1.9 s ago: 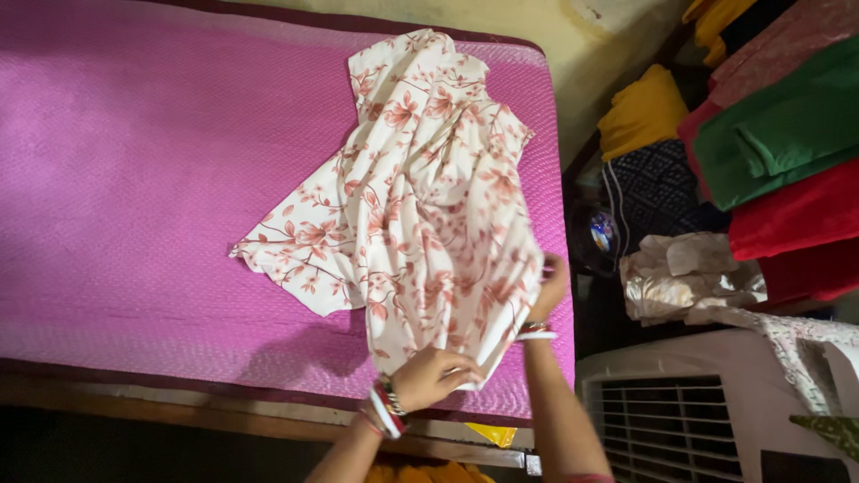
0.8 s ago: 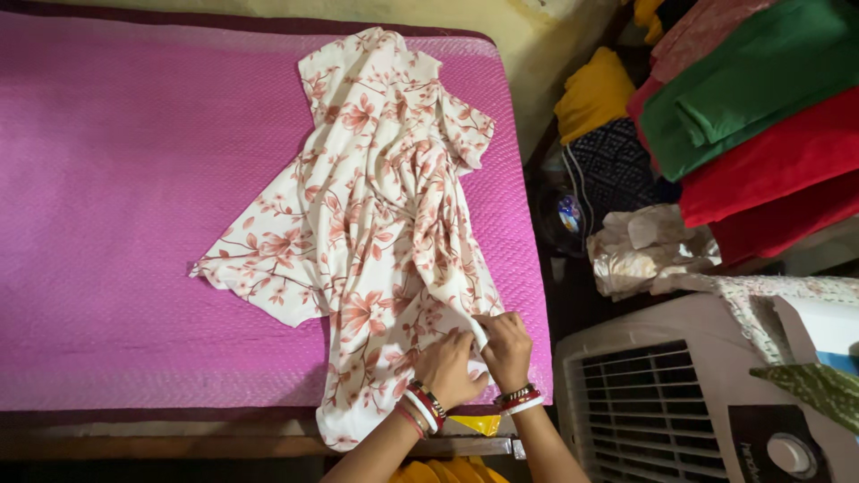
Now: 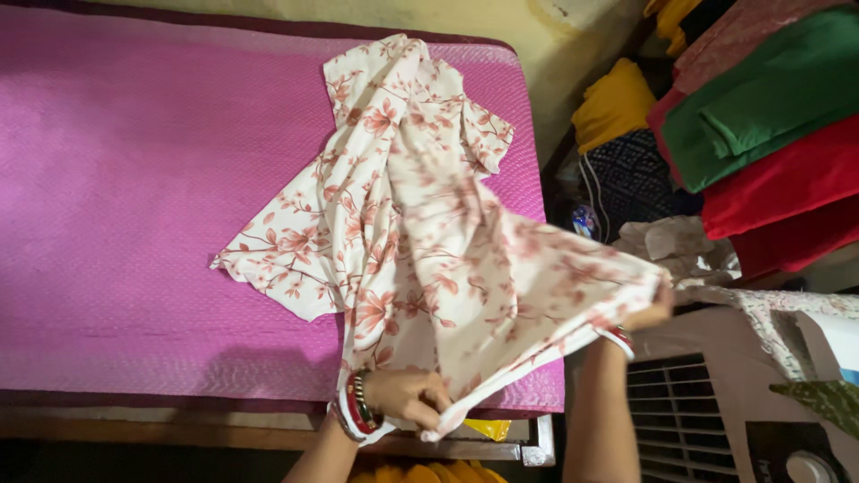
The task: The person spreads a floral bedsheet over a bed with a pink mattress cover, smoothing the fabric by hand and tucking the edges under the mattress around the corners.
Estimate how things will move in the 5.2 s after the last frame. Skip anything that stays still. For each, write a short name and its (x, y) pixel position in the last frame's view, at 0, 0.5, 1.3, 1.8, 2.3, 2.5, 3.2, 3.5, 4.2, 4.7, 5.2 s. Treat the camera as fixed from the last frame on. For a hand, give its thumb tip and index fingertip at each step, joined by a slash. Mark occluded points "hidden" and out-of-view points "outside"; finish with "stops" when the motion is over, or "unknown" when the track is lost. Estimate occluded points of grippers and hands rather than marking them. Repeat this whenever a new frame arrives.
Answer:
white floral bedsheet: (409, 241) (403, 231) (368, 204) (360, 204) (352, 195) (349, 189) (365, 223) (345, 232) (352, 259) (345, 254) (358, 254)
left hand: (435, 431)/(436, 437) (417, 362)/(413, 357) (301, 278)/(301, 268) (242, 261)/(219, 236) (247, 213)/(248, 210) (275, 229)/(280, 230) (255, 290)/(257, 294) (267, 270)/(275, 226) (256, 257)/(261, 239) (280, 256)/(264, 196) (169, 188)/(144, 161)
right hand: (628, 264)/(640, 258) (555, 356)/(562, 333) (391, 283)/(390, 266) (271, 279)/(273, 255) (265, 285)/(287, 274) (219, 318)/(244, 307) (290, 271)/(305, 256) (208, 317)/(207, 312) (324, 249)/(334, 226) (307, 236)/(317, 234) (304, 203)/(304, 193)

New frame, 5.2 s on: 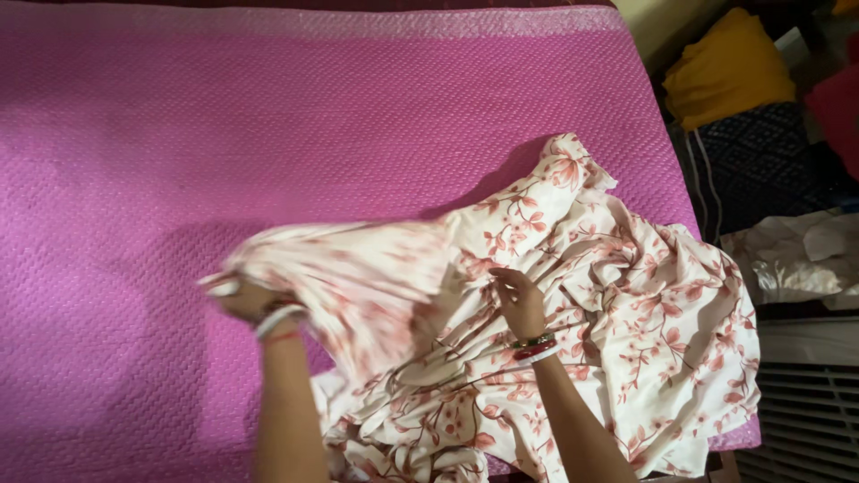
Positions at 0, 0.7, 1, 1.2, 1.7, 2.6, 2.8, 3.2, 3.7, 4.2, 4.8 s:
white floral bedsheet: (564, 329) (544, 320) (528, 320) (529, 321) (503, 317) (487, 317) (475, 259) (468, 259) (484, 283) (495, 325) (492, 302)
left hand: (302, 273)/(266, 246) (394, 255)/(386, 224) (381, 248)/(380, 222) (373, 249)/(368, 231) (211, 237)/(191, 216) (332, 157)/(326, 155) (296, 62)/(281, 32) (379, 187)/(327, 145) (488, 273)/(483, 254) (587, 321)/(592, 308) (569, 289)/(547, 278)
right hand: (499, 281)/(494, 269) (484, 301)/(481, 293) (550, 263)/(559, 230) (543, 247)/(560, 215) (590, 271)/(587, 261) (590, 171)/(588, 171) (703, 53)/(726, 33) (625, 182)/(630, 164) (575, 316)/(574, 310) (604, 357)/(599, 334) (674, 367)/(668, 364)

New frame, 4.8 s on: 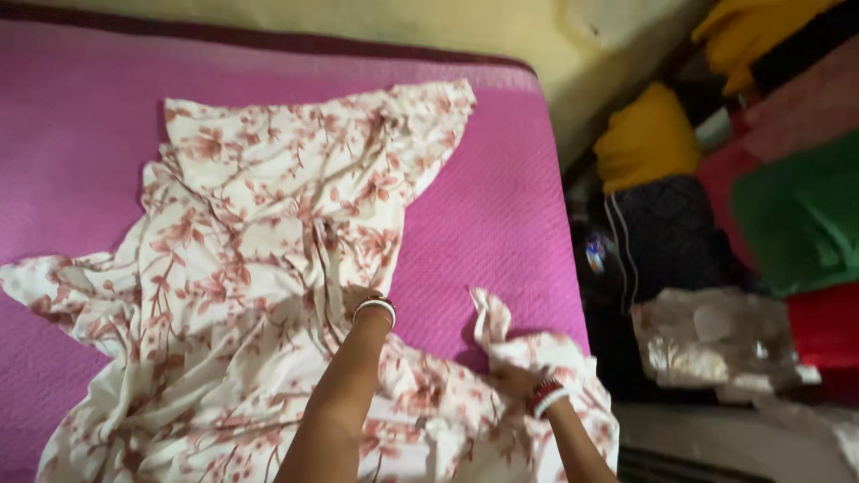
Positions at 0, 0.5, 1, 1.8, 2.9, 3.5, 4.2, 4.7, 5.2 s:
white floral bedsheet: (302, 295) (345, 249) (350, 255) (350, 338) (373, 417) (399, 469) (425, 450) (419, 452) (394, 424)
left hand: (397, 293)/(383, 282) (478, 134)/(455, 113) (477, 279)/(461, 246) (454, 476)/(443, 429) outside outside outside outside outside
right hand: (480, 378)/(487, 378) (581, 287)/(598, 278) (567, 309)/(597, 306) outside outside outside outside outside outside

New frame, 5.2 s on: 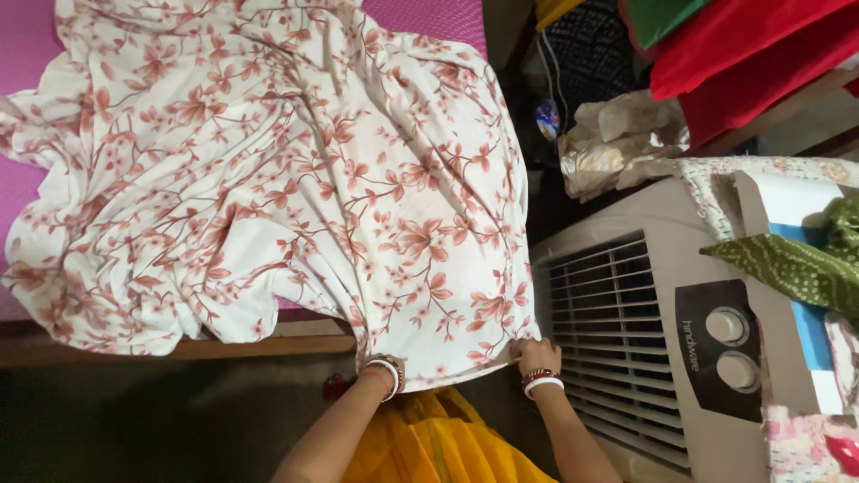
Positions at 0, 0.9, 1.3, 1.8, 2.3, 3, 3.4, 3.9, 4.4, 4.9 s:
white floral bedsheet: (289, 181) (258, 169) (249, 162) (218, 152) (248, 132) (270, 102) (157, 50) (174, 92) (176, 125) (204, 171)
left hand: (395, 380)/(394, 375) (230, 309)/(202, 268) (153, 313)/(164, 305) (73, 268)/(81, 261) (83, 231)/(81, 229) (73, 198)/(76, 208) (30, 95)/(49, 106) (24, 122)/(58, 127) (62, 149)/(89, 160) (26, 155)/(26, 148)
right hand: (522, 354)/(516, 357) (345, 301)/(339, 279) (265, 305)/(289, 293) (243, 285)/(243, 279) (137, 212)/(131, 205) (102, 151)/(103, 141) (66, 146)/(59, 138) (72, 204)/(84, 203) (73, 278)/(99, 262) (53, 315)/(72, 329)

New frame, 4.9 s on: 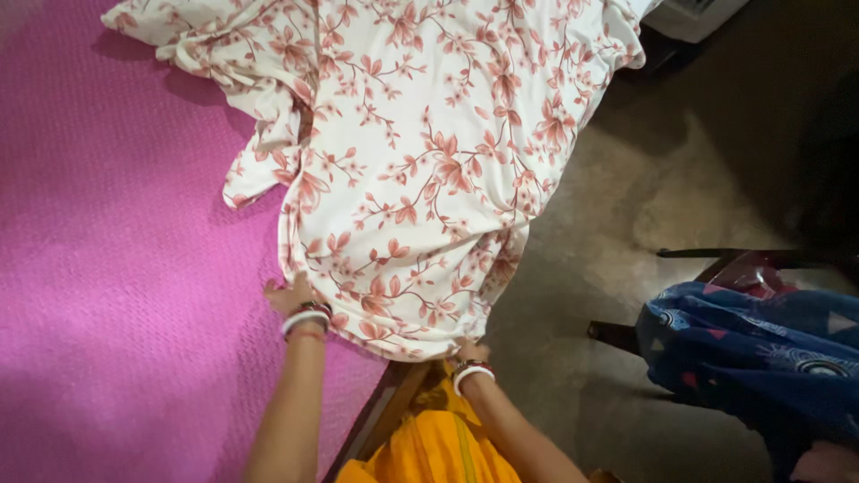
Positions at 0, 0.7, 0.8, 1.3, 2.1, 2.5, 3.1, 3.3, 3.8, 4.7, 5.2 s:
white floral bedsheet: (416, 141) (420, 143) (426, 140) (413, 133) (339, 138) (350, 156) (324, 179) (313, 186) (296, 195) (313, 222) (363, 176)
left hand: (302, 272)/(282, 277) (404, 303)/(411, 293) (380, 301)/(391, 298) (306, 269)/(298, 253) (309, 365)/(263, 387) (270, 378)/(255, 389) (192, 429)/(181, 433) (196, 388)/(182, 385) (291, 410)/(275, 409) (297, 464)/(297, 456) (328, 466)/(332, 456)
right hand: (455, 334)/(464, 335) (442, 342)/(438, 330) (433, 347)/(432, 339) (397, 331)/(389, 317) (412, 248)/(404, 240) (376, 286)/(365, 283) (348, 309)/(340, 302) (300, 336)/(277, 306) (165, 357)/(141, 358) (332, 322)/(323, 317) (426, 291)/(428, 292)

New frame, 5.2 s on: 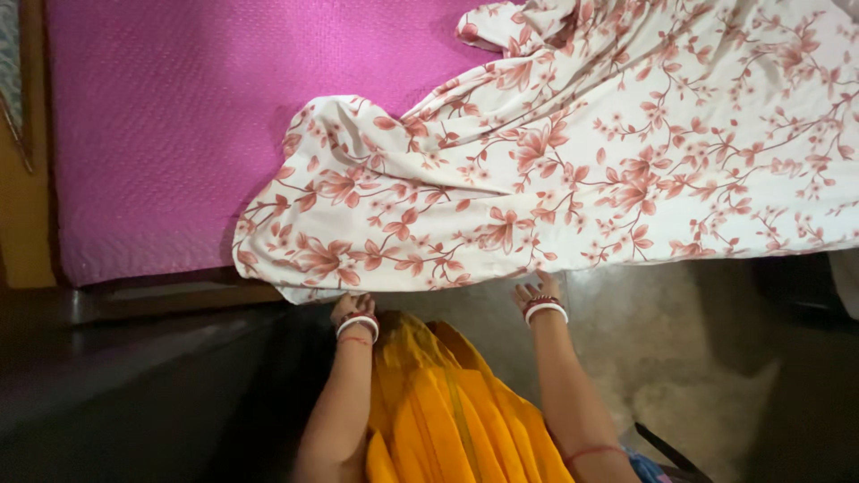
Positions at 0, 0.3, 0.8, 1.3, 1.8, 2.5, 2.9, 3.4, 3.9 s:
white floral bedsheet: (611, 154) (615, 157) (623, 158) (625, 134) (642, 107) (633, 89) (618, 50) (597, 62) (566, 55)
left hand: (347, 287)/(352, 285) (351, 308)/(351, 318) (343, 314)/(337, 320) (339, 272)/(316, 275) (369, 203)/(342, 189) (442, 90)/(444, 80) (466, 91)/(450, 78) (456, 113)/(446, 106) (419, 72)/(420, 75)
right hand: (540, 271)/(534, 272) (535, 267)/(529, 275) (549, 283)/(538, 292) (550, 253)/(555, 245) (539, 179)/(544, 167) (520, 76)/(517, 62) outside (489, 49)/(469, 56) outside

